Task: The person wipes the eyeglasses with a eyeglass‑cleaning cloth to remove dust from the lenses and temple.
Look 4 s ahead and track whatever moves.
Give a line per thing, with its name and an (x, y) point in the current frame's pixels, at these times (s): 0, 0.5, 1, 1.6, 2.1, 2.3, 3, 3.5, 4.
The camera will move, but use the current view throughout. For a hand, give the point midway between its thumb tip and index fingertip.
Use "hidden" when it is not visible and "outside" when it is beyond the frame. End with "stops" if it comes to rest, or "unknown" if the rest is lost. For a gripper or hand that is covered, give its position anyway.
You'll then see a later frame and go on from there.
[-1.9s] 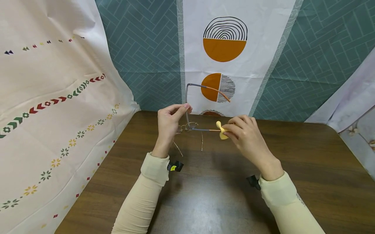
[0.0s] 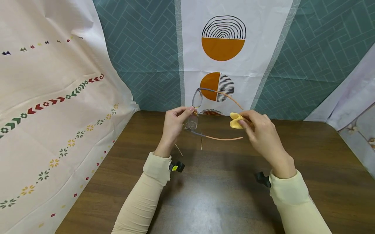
gray eyeglasses with orange temples: (195, 109) (212, 119) (219, 124) (219, 124) (217, 122) (217, 122) (219, 124) (220, 126) (217, 124)
yellow cleaning cloth: (237, 121) (228, 123) (230, 122) (229, 121) (226, 118) (227, 116) (229, 117) (229, 117) (223, 121)
left hand: (193, 110) (210, 119) (216, 124) (217, 126) (215, 124) (215, 124) (216, 126) (218, 128) (215, 126)
right hand: (238, 120) (227, 121) (228, 118) (229, 119) (225, 120) (225, 120) (228, 120) (229, 118) (222, 123)

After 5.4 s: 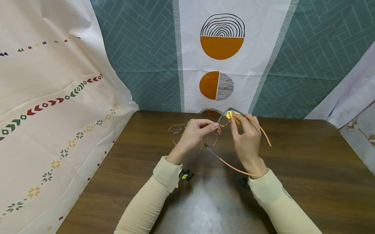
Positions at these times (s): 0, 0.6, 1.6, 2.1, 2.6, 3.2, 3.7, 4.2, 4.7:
gray eyeglasses with orange temples: (219, 125) (215, 122) (216, 123) (216, 122) (211, 118) stops
yellow cleaning cloth: (231, 116) (221, 120) (226, 119) (224, 123) (221, 126) (215, 129) (212, 131) (206, 139) (214, 129)
left hand: (218, 127) (214, 124) (214, 125) (214, 124) (209, 118) stops
right hand: (231, 116) (221, 121) (226, 119) (224, 122) (220, 126) (214, 129) (211, 131) (206, 139) (213, 129)

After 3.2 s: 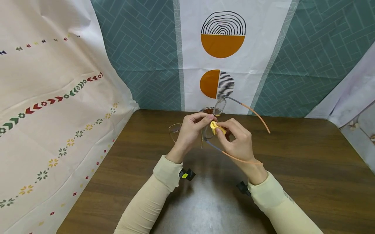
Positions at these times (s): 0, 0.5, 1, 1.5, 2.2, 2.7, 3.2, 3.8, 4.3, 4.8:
yellow cleaning cloth: (216, 127) (213, 129) (207, 138) (215, 128) (208, 136) (212, 127) (214, 126) (209, 135) (214, 127) (210, 135)
right hand: (215, 127) (212, 130) (207, 138) (214, 128) (208, 137) (212, 128) (214, 126) (208, 134) (214, 128) (209, 134)

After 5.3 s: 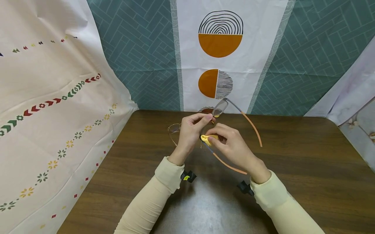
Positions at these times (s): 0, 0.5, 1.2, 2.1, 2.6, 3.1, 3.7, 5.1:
gray eyeglasses with orange temples: (213, 117) (212, 117) (208, 114) (204, 115) (206, 112) (212, 112) (221, 115) (224, 123)
yellow cleaning cloth: (207, 139) (207, 139) (211, 137) (215, 137) (219, 135) (216, 149) (208, 169) (203, 195)
left hand: (211, 117) (210, 116) (206, 114) (202, 114) (205, 114) (210, 113) (221, 117) (225, 123)
right hand: (205, 138) (206, 137) (211, 137) (215, 140) (218, 138) (215, 152) (207, 173) (210, 193)

